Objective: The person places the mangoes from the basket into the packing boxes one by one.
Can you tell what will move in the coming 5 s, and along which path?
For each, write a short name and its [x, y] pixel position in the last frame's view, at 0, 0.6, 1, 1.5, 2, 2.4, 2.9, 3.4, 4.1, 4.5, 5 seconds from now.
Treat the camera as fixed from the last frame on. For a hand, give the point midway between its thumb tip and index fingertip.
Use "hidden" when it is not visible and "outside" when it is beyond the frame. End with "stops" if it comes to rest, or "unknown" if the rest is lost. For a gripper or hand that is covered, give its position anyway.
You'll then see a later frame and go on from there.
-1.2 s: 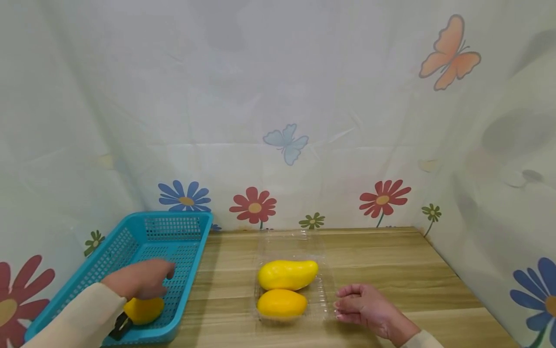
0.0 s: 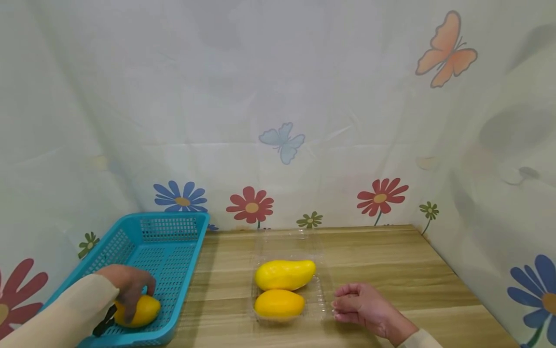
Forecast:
oval yellow mango: [137, 310] [141, 310] [143, 309] [143, 289] [161, 268] [176, 265] [208, 271] [237, 278] [262, 279] [278, 280] [294, 286]
left hand: [139, 305] [140, 307] [144, 304] [149, 286] [167, 269] [181, 264] [209, 269] [231, 273] [255, 277] [269, 278] [287, 284]

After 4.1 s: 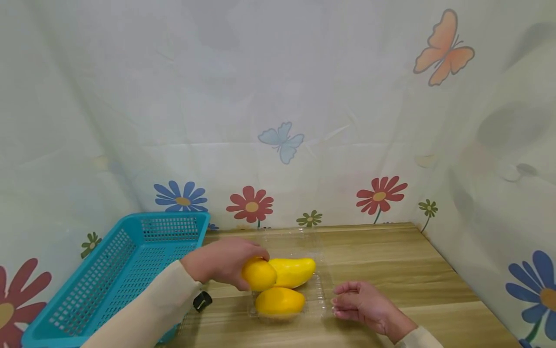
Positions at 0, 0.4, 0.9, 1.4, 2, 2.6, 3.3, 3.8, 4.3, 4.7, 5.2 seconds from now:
oval yellow mango: [257, 274] [272, 275] [290, 281] [307, 288] [315, 293] [318, 294] [319, 293] [318, 292] stops
left hand: [255, 275] [269, 276] [286, 282] [302, 288] [309, 292] [315, 294] [316, 293] [315, 291] [309, 280] stops

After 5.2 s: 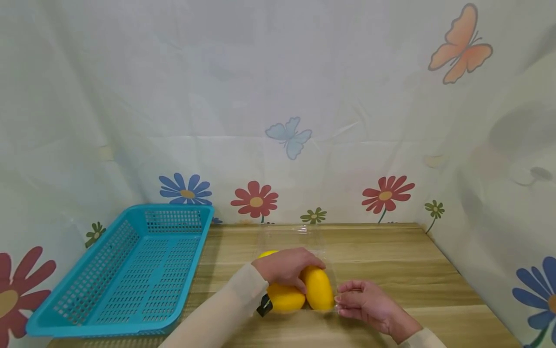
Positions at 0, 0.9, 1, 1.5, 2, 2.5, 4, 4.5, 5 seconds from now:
left hand: [311, 277] [294, 263] [289, 257] [261, 245] [254, 248] [251, 247] [256, 245] [257, 249] [254, 250]
right hand: [329, 290] [329, 290] [329, 291] [328, 284] [330, 262] [325, 250] [317, 248] [317, 250] [321, 250]

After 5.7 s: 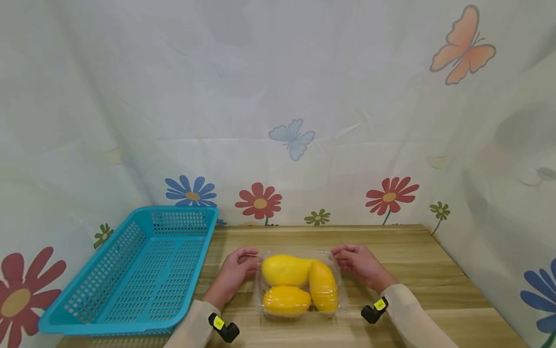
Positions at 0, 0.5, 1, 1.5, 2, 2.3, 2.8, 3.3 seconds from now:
left hand: [254, 252] [247, 268] [253, 288] [254, 293] [256, 297] stops
right hand: [327, 250] [329, 259] [333, 277] [334, 288] [333, 292] [334, 294] unknown

